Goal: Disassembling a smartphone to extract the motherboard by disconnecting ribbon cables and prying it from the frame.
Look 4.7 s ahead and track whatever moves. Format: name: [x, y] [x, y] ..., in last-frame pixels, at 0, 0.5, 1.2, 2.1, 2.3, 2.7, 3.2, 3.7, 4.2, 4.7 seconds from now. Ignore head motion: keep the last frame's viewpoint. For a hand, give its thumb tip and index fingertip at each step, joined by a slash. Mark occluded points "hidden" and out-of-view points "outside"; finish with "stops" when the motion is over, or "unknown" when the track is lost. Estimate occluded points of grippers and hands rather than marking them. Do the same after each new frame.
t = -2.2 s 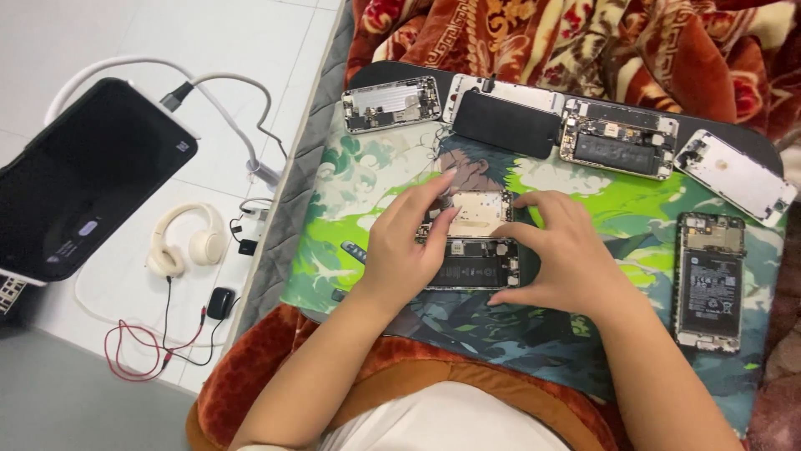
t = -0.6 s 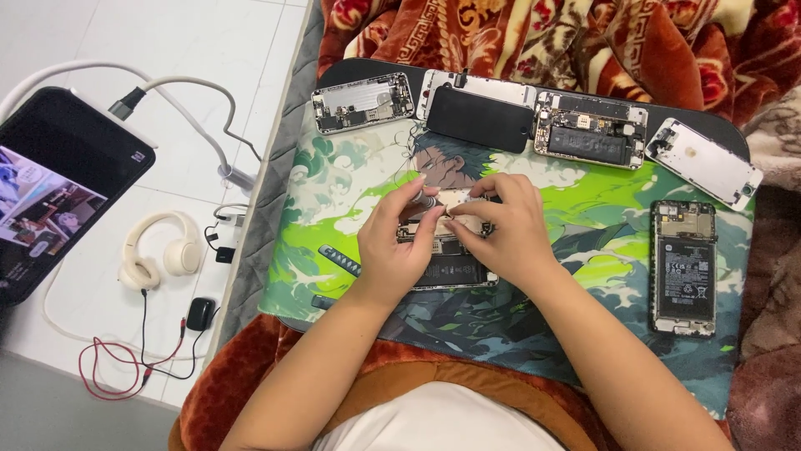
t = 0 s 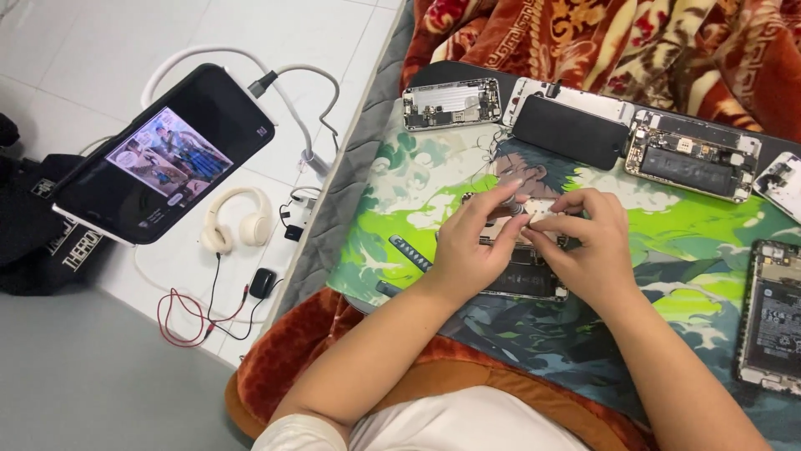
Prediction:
small gray precision screwdriver: [514, 207] [517, 203] [493, 198] [546, 249] [554, 263] [561, 271] [565, 282] [574, 289] [570, 296] [569, 297]
left hand: [524, 217]/[515, 180] [524, 220]/[518, 176] [503, 211]/[480, 169] [557, 263]/[560, 228] [564, 276]/[573, 244] [565, 280]/[584, 252] [570, 288]/[593, 267] [580, 303]/[597, 314] [589, 308]/[577, 310] [594, 313]/[586, 311]
right hand: [533, 227]/[533, 229] [534, 226]/[535, 225] [580, 226]/[573, 236] [578, 227]/[579, 242] [568, 246]/[581, 250] [561, 257]/[579, 254] [556, 262]/[580, 256] stops

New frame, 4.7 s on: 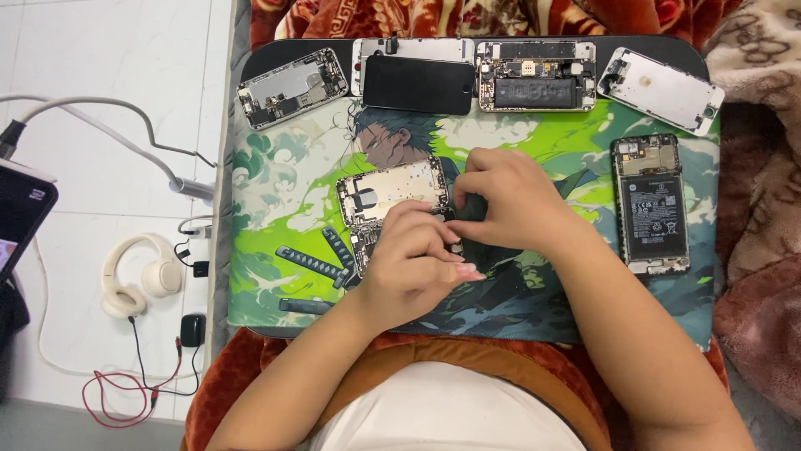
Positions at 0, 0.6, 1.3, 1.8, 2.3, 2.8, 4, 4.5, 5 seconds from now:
small gray precision screwdriver: [452, 261] [391, 198] [372, 183] [392, 198] [395, 200] [349, 187] [392, 199] [398, 201] [402, 213]
left hand: [478, 267]/[469, 269] [402, 207]/[373, 170] [388, 192]/[355, 156] [410, 212]/[378, 176] [410, 212]/[380, 178] [365, 198]/[315, 164] [408, 211]/[391, 173] [411, 210]/[400, 174] [419, 213]/[425, 205]
right hand: [451, 225]/[467, 210] [448, 221]/[468, 211] [444, 207]/[442, 199] [441, 216]/[438, 205] [444, 217]/[439, 205] [464, 183]/[468, 178] [453, 211]/[467, 199] stops

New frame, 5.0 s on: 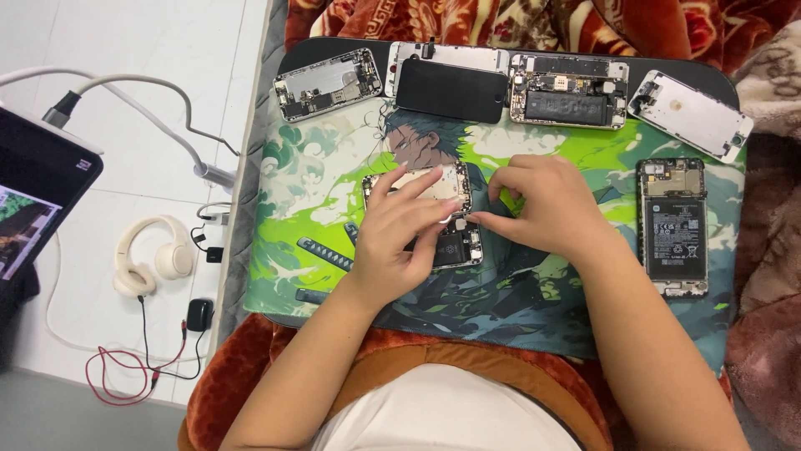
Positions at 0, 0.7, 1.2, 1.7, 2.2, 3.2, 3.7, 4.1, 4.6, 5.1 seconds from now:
small gray precision screwdriver: [434, 213] [435, 215] [438, 220] [382, 178] [409, 184] [424, 197] [427, 198] [433, 203] [417, 193] [432, 204]
left hand: [451, 213]/[460, 206] [457, 211]/[449, 205] [450, 218]/[458, 214] [389, 185]/[362, 150] [420, 194]/[405, 159] [437, 206]/[418, 172] [440, 203]/[425, 172] [447, 210]/[435, 180] [428, 202]/[401, 169] [441, 211]/[435, 179]
right hand: [481, 215]/[494, 202] [480, 217]/[494, 202] [481, 215]/[495, 202] [481, 212]/[493, 205] [480, 200]/[482, 199] [463, 212]/[457, 206] [464, 210]/[456, 205] [462, 214]/[457, 206] [461, 213]/[453, 206] [461, 215]/[452, 211]

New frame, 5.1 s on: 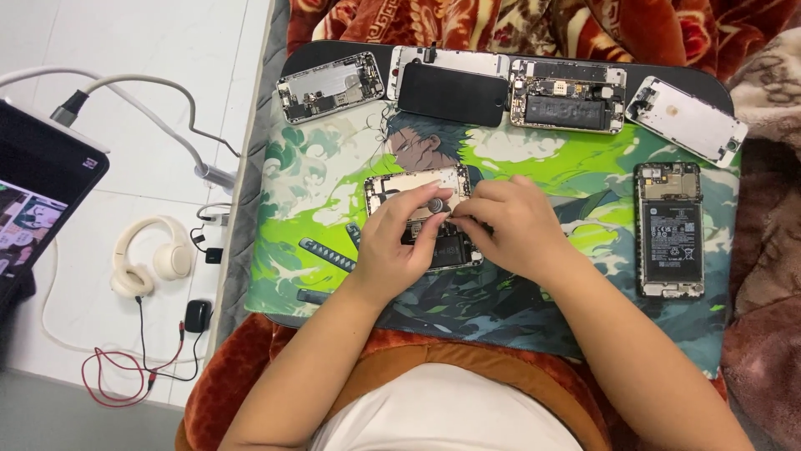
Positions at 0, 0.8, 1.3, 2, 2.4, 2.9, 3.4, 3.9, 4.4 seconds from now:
small gray precision screwdriver: [434, 205] [437, 215] [449, 230] [452, 235] [451, 229] [451, 228] [454, 231] [386, 177] [404, 187]
left hand: [443, 213]/[438, 180] [447, 221]/[446, 191] [471, 230]/[469, 222] [470, 233]/[466, 234] [471, 234]/[484, 206] [475, 235]/[460, 214] [475, 236]/[481, 203] [400, 191]/[369, 146] [419, 201]/[385, 156]
right hand: [462, 216]/[454, 213] [477, 218]/[482, 204] [476, 224]/[483, 208] [476, 223]/[485, 207] [475, 222]/[484, 206] [477, 223]/[484, 207] [474, 222]/[482, 206] [475, 218]/[482, 205] [459, 221]/[452, 207]

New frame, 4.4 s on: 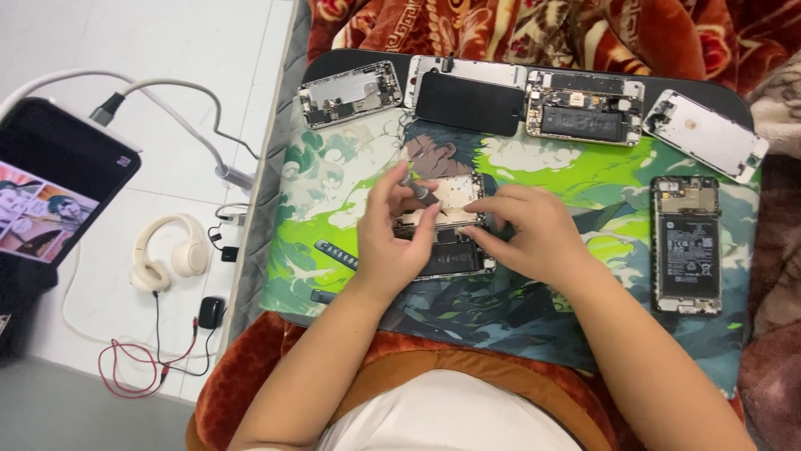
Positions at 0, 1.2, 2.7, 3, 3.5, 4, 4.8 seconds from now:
small gray precision screwdriver: [421, 192] [437, 208] [423, 205] [425, 206] [409, 197] [409, 197] [418, 196]
left hand: [435, 206]/[404, 161] [450, 219]/[425, 180] [443, 220]/[403, 183] [447, 220]/[407, 183] [424, 207]/[375, 166] [427, 209]/[400, 166] [433, 209]/[411, 164]
right hand: [474, 227]/[467, 213] [473, 232]/[465, 218] [469, 224]/[465, 217] [469, 225]/[464, 222] [483, 220]/[476, 207] [491, 226]/[489, 218] [476, 259]/[485, 221]

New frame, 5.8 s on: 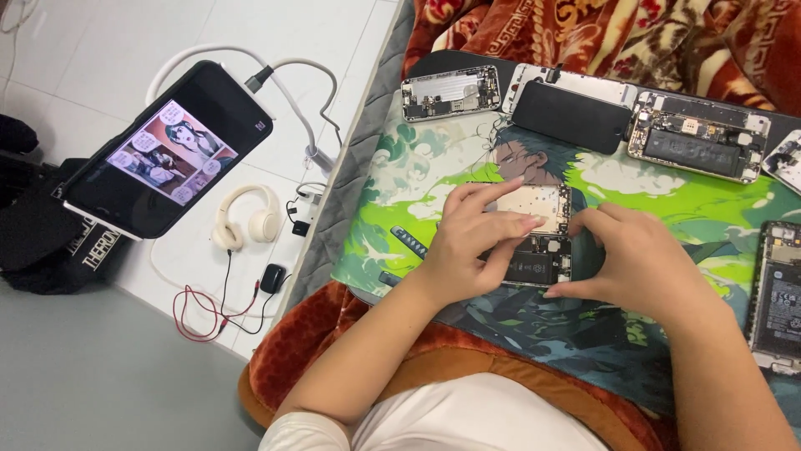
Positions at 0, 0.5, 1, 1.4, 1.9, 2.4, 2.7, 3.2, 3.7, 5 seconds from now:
small gray precision screwdriver: [518, 232] [519, 235] [514, 234] [520, 220] [507, 193] [511, 197] [519, 209] [522, 216] [533, 225] [510, 211]
left hand: [515, 235]/[537, 229] [538, 250]/[528, 232] [536, 232]/[526, 229] [521, 231]/[534, 194] [514, 204]/[504, 170] [518, 208]/[508, 173] [532, 222]/[515, 185] [531, 227]/[525, 192] [541, 232]/[543, 203] [519, 225]/[499, 190]
right hand: [555, 301]/[575, 239] [553, 301]/[573, 241] [549, 296]/[570, 237] [551, 297]/[568, 236] [551, 304]/[564, 225] [550, 271]/[559, 233] [549, 239]/[550, 232] [550, 241]/[548, 237] [553, 241]/[548, 237] [553, 291]/[573, 246]

